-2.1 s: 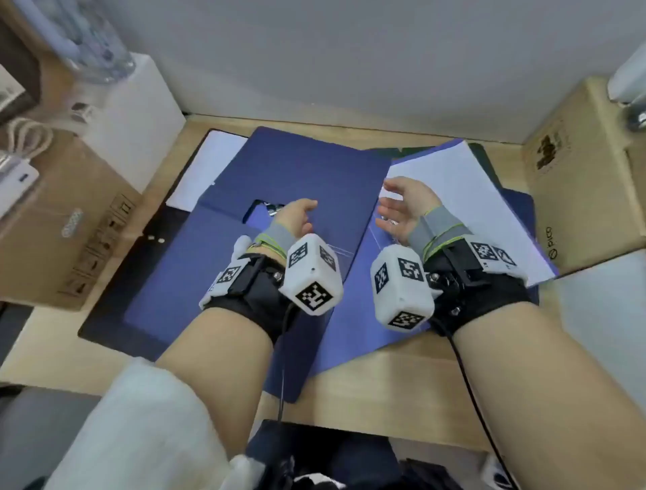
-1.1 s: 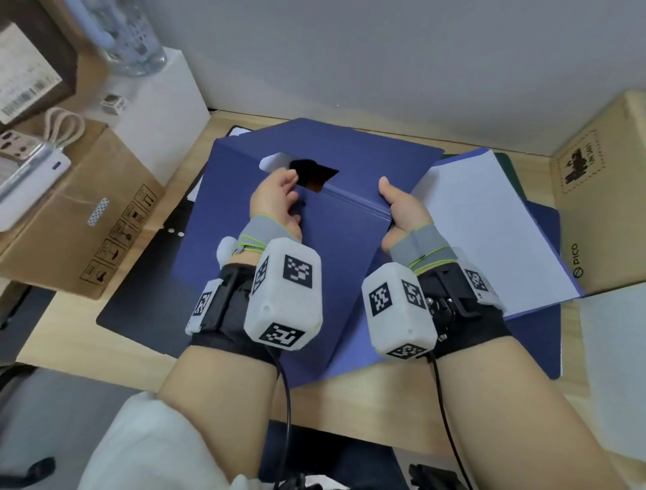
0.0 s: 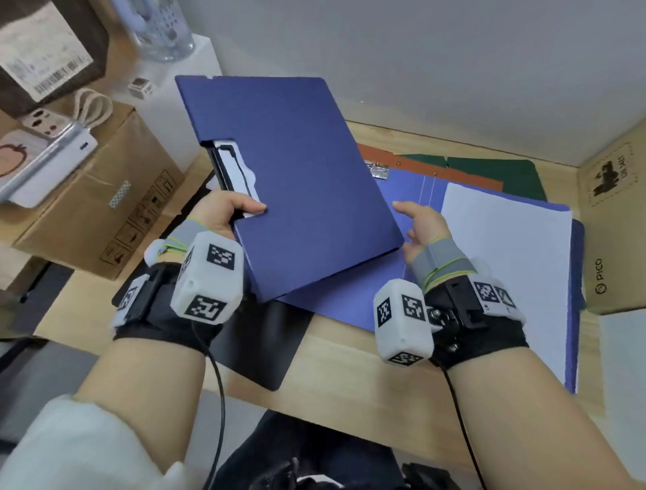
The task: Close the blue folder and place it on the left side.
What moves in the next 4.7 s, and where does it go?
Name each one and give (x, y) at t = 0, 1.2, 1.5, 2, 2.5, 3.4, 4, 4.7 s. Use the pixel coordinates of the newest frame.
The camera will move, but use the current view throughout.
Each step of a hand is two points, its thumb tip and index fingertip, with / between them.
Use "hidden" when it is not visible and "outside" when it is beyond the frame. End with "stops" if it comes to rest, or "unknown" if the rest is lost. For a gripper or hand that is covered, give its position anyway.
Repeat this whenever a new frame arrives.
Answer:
navy clipboard folder: (293, 182) (243, 232) (282, 243) stops
bright blue folder: (444, 227) (444, 227) (444, 227) (457, 260) (613, 304) (434, 211) (428, 171) (239, 219)
left hand: (266, 215)/(280, 210) (327, 262)/(310, 216) (412, 275)/(411, 247) (435, 285)/(426, 262) (568, 183)/(517, 186) (378, 187)/(405, 168) (435, 118)/(436, 148) (223, 242)/(243, 193)
right hand: (390, 207)/(407, 207) (357, 249)/(372, 227) (429, 271)/(449, 252) (519, 313)/(567, 311) (558, 194)/(564, 219) (456, 235)/(444, 249) (429, 174)/(435, 126) (326, 227)/(357, 217)

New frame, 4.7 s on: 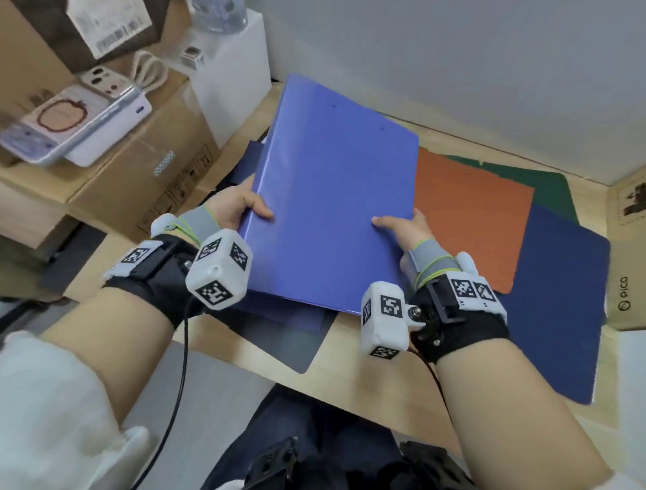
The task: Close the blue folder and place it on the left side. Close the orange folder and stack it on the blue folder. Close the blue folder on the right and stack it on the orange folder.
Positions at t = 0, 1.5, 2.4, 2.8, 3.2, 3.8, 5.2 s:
bright blue folder: (331, 197) (371, 252) stops
orange clipboard folder: (464, 212) (449, 210) (542, 128) (441, 146) (345, 166) (291, 216) (268, 210)
navy clipboard folder: (555, 293) (555, 293) (555, 293) (555, 293) (555, 293) (555, 293) (605, 296)
left hand: (271, 221)/(292, 175) (414, 236)/(411, 240) (425, 36)/(425, 124) (362, 100)/(386, 115) (300, 160)/(295, 148) (236, 192)/(225, 189) (490, 276)/(483, 273)
right hand: (368, 218)/(396, 211) (506, 253)/(526, 257) (597, 172)/(622, 153) (559, 207)/(554, 165) (399, 202)/(420, 180) (335, 219)/(344, 226) (548, 320)/(574, 312)

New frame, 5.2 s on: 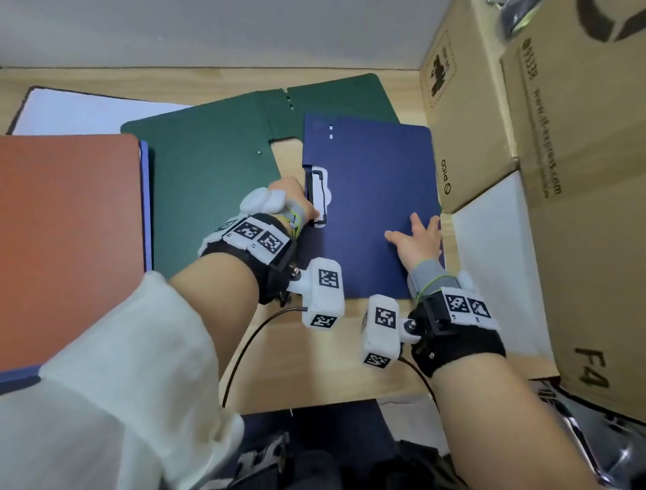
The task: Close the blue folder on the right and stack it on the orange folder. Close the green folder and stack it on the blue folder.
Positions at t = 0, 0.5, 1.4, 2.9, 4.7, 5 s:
bright blue folder: (146, 207) (146, 207) (146, 207) (184, 331) (273, 171) (273, 171)
orange clipboard folder: (66, 237) (66, 237) (66, 237) (240, 164) (389, 132) (389, 132)
navy clipboard folder: (371, 202) (374, 221) (358, 344) stops
left hand: (318, 213)/(309, 213) (324, 215)/(311, 208) (167, 198)/(147, 184) (136, 175)/(131, 184) (295, 197)/(243, 168) (279, 191)/(222, 159)
right hand: (387, 233)/(412, 213) (401, 255)/(420, 231) (218, 203)/(225, 192) (256, 159)/(279, 165) (292, 209)/(294, 191) (295, 231)/(295, 186)

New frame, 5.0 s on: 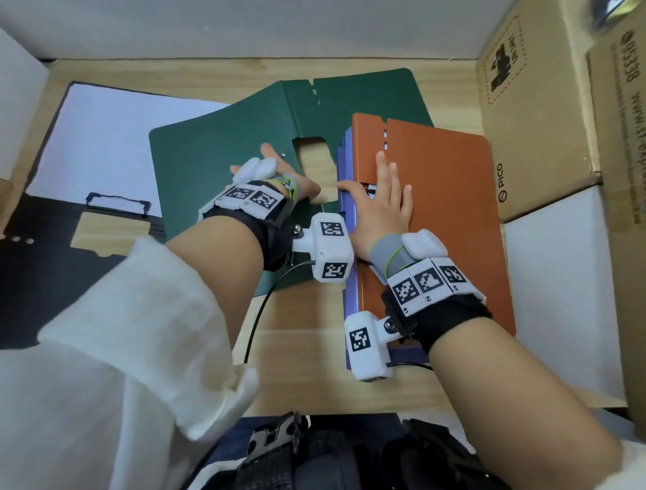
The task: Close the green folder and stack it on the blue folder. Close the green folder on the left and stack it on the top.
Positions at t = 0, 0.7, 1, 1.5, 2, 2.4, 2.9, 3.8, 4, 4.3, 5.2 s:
dark green clipboard folder: (278, 147) (234, 125) (255, 87) (419, 231) (426, 219) stops
olive green folder with black inside: (96, 207) (96, 207) (96, 207) (96, 207) (96, 207) (124, 202) (147, 205) (155, 209) (153, 207) (143, 178) (138, 209)
left hand: (319, 193)/(263, 157) (176, 90)/(186, 88) (158, 86)/(161, 35) (364, 213)/(359, 213) (296, 197)/(306, 187) (232, 198)/(180, 176) (257, 236)/(217, 196) (262, 249)/(228, 202) (263, 248)/(228, 201) (275, 199)/(218, 170) (139, 261)/(127, 238)
right hand: (334, 235)/(336, 188) (239, 157)/(245, 123) (245, 122)/(258, 59) (409, 222)/(416, 200) (337, 195)/(359, 170) (272, 217)/(287, 190) (248, 202)/(274, 170) (285, 136)/(309, 127) (268, 116)/(295, 121) (243, 71)/(261, 62) (174, 232)/(228, 188)

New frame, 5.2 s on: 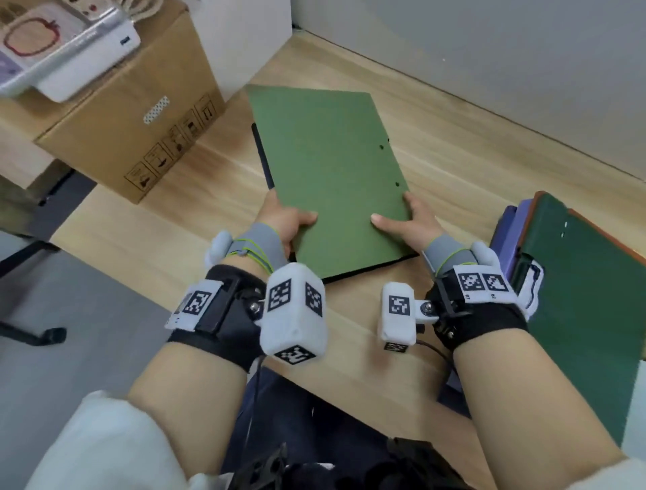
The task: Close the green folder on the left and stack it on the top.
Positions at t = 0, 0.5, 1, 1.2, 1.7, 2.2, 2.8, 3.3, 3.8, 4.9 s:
navy clipboard folder: (503, 227) (503, 227) hidden hidden hidden (479, 225) (533, 75) outside outside outside
bright blue folder: (517, 230) (517, 230) (517, 230) (517, 230) (517, 230) (567, 269) outside outside outside outside
orange clipboard folder: (601, 234) (601, 234) (601, 234) (601, 234) (601, 234) (603, 243) outside outside outside outside
navy clipboard folder: (452, 396) (452, 396) (452, 396) (452, 396) (452, 396) (457, 406) (580, 305) outside outside outside
dark green clipboard folder: (580, 303) (580, 303) (580, 303) (580, 303) (564, 258) (554, 227) outside outside outside outside
olive green folder with black inside: (328, 177) (358, 168) (605, 108) (645, 243) (616, 349) (615, 349) outside outside outside outside
left hand: (317, 220)/(308, 195) (345, 197)/(305, 205) (501, 125)/(505, 128) (536, 211)/(544, 218) (518, 308)/(524, 298) (543, 320)/(510, 314) (536, 250)/(535, 221) (518, 275)/(496, 213) (584, 248)/(559, 165) (523, 241)/(533, 196)
right hand: (357, 212)/(395, 194) (403, 203)/(404, 183) (518, 164)/(529, 119) (598, 230)/(645, 212) (602, 352)/(605, 358) (612, 339)/(599, 346) outside outside outside outside

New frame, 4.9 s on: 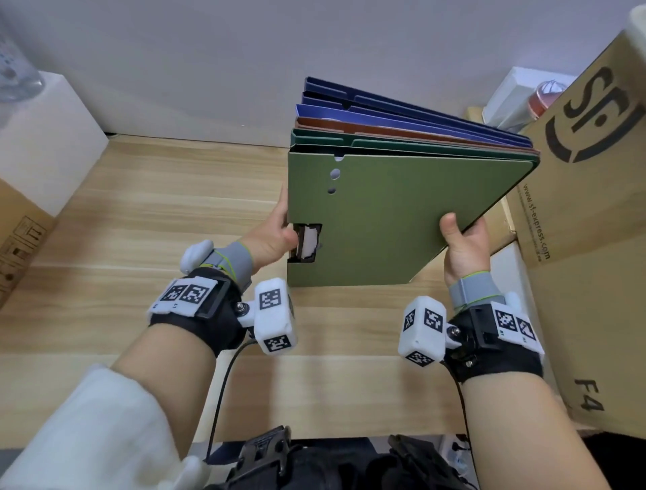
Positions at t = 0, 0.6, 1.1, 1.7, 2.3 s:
navy clipboard folder: (404, 117) (420, 122) (419, 95) hidden hidden
bright blue folder: (404, 125) (425, 126) (425, 95) (344, 175) (358, 161)
orange clipboard folder: (404, 133) (418, 138) (417, 104) hidden hidden
navy clipboard folder: (409, 107) (426, 117) (423, 92) hidden hidden
dark green clipboard folder: (404, 145) (422, 147) (422, 109) hidden hidden
olive green folder with black inside: (389, 212) (403, 213) (402, 189) (388, 219) (396, 200)
left hand: (314, 231)/(317, 199) (334, 255)/(325, 225) (336, 245)/(327, 214) (373, 230)/(356, 232) (387, 210)/(356, 213)
right hand: (447, 210)/(450, 195) (430, 227)/(448, 210) (410, 237)/(429, 224) (412, 229)/(426, 242) (411, 225)/(428, 214)

